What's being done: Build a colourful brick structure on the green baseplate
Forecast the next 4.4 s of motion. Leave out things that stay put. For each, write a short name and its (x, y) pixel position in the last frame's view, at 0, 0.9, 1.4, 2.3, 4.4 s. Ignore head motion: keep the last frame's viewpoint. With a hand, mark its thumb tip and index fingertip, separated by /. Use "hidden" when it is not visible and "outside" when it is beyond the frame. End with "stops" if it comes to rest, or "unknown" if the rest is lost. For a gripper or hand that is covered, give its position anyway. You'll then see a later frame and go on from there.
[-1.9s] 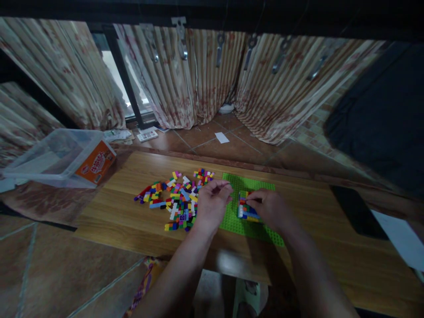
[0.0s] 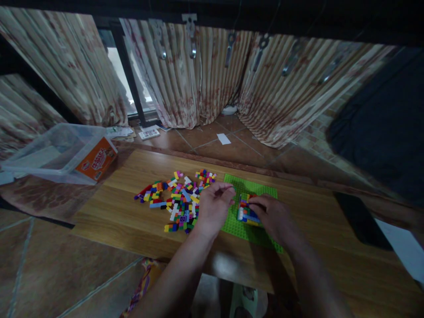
small green brick: (235, 199) (232, 198) (234, 198) (239, 194) (286, 189)
left hand: (237, 190)/(237, 189) (234, 189)/(234, 189) (237, 189)/(237, 189) (241, 195)/(241, 193) (258, 236)/(258, 212)
right hand: (251, 204)/(245, 205) (250, 202)/(245, 205) (251, 202)/(249, 205) (254, 200)/(251, 203) (288, 191)/(282, 186)

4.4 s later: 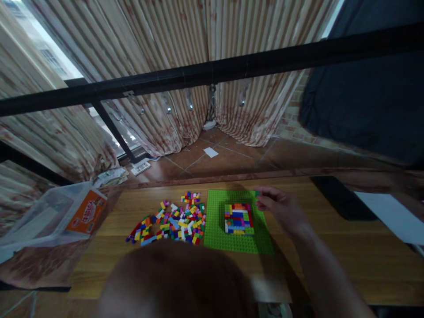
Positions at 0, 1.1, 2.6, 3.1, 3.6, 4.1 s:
left hand: (200, 256)/(210, 230) (231, 217)/(233, 210) (231, 218)/(232, 208) (217, 214)/(220, 205) (203, 211)/(208, 203) (179, 213)/(186, 213)
right hand: (256, 195)/(253, 190) (234, 205)/(228, 205) (231, 203)/(231, 205) (239, 194)/(234, 199) (232, 199)/(232, 207) (226, 204)/(228, 209)

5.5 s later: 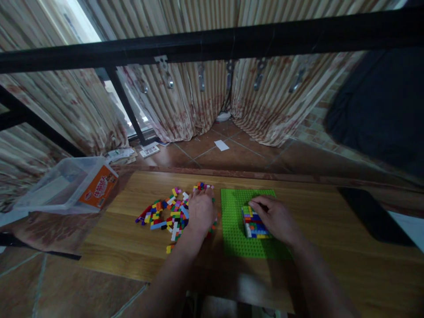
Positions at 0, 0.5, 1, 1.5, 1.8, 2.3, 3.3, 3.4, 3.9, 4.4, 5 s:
green and white brick piece: hidden (228, 195) (242, 197) (244, 200) (254, 204) (267, 209) (255, 233) (257, 233) (257, 233) (255, 232) (252, 230)
left hand: (209, 202)/(212, 197) (229, 197)/(226, 192) (245, 202)/(242, 199) (246, 202)/(242, 197) (255, 206)/(251, 202) (246, 213)/(248, 213) (253, 241)/(249, 230) (253, 238)/(249, 228) (254, 238)/(247, 226) (254, 236)/(245, 226) (250, 235)/(245, 225)
right hand: (251, 202)/(249, 208) (244, 200)/(239, 197) (244, 199)/(240, 200) (269, 198)/(266, 192) (256, 208)/(252, 200) (268, 215)/(264, 210) (257, 236)/(257, 240) (259, 237)/(257, 238) (262, 239)/(257, 236) (262, 240)/(256, 236) (256, 226)/(266, 231)

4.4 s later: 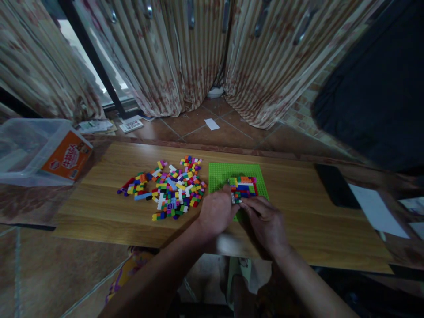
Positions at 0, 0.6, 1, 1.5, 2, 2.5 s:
left hand: (237, 204)/(229, 196) (233, 203)/(230, 195) (232, 202)/(230, 196) (238, 206)/(229, 195) (230, 203)/(229, 197) (173, 172)/(178, 176)
right hand: (244, 206)/(239, 203) (240, 194)/(248, 199) (239, 196)/(247, 202) (271, 181)/(265, 195) (252, 192)/(255, 191) (262, 184)/(263, 186)

